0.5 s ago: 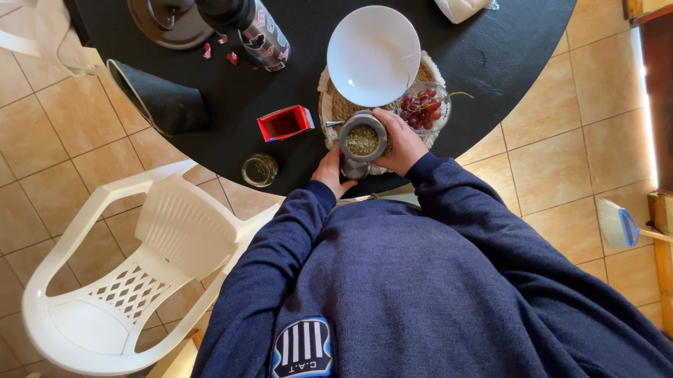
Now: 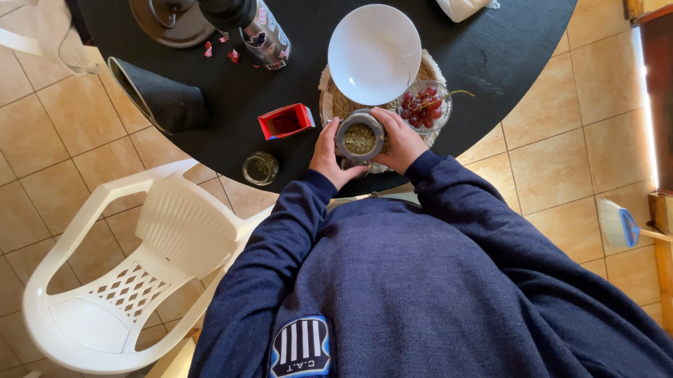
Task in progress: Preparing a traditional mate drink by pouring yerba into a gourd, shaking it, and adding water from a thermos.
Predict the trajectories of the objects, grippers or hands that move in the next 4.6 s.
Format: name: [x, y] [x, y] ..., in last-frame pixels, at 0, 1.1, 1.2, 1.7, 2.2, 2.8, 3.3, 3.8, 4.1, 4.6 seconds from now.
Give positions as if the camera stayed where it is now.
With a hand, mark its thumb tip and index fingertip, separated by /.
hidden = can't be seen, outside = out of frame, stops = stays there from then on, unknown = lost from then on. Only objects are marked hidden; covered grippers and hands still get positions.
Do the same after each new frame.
gray mate gourd with yerba: [360, 139] [363, 138] [362, 138] [365, 138] [361, 139] [363, 139] [362, 139] [357, 141] [356, 144] [345, 144]
small round metal container: [355, 168] [374, 164] [370, 167] [359, 172] [357, 172] [376, 165] [379, 160] [379, 160] [379, 160] [371, 159]
left hand: [366, 170]/[335, 119] [368, 163]/[348, 115] [369, 163]/[348, 114] [367, 163]/[354, 113] [366, 162]/[349, 113] [367, 163]/[352, 114] [366, 165]/[350, 113] [364, 164]/[345, 113] [363, 165]/[344, 118] [354, 163]/[331, 119]
right hand: [369, 159]/[371, 111] [380, 166]/[382, 138] [375, 174]/[378, 152] [370, 180]/[375, 159] [347, 188]/[369, 156] [367, 185]/[386, 147] [369, 181]/[391, 138] [369, 180]/[391, 136] [370, 181]/[387, 140] [375, 146]/[372, 135]

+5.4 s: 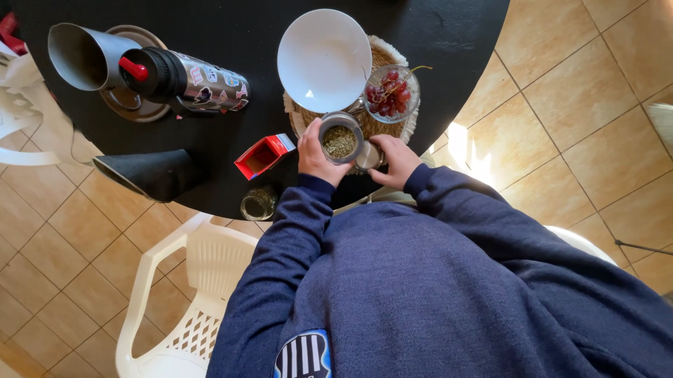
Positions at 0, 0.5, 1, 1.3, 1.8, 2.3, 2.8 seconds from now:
glass cup of red grapes: [390, 93] [390, 93] [390, 93] [390, 93] [391, 93] [385, 106] [386, 107]
right hand: [370, 172]/[367, 137] [363, 174]/[366, 133] [361, 161]/[360, 112] [371, 154]/[374, 124] [391, 119]/[421, 62] [409, 112]/[406, 85] [410, 117]/[415, 90]

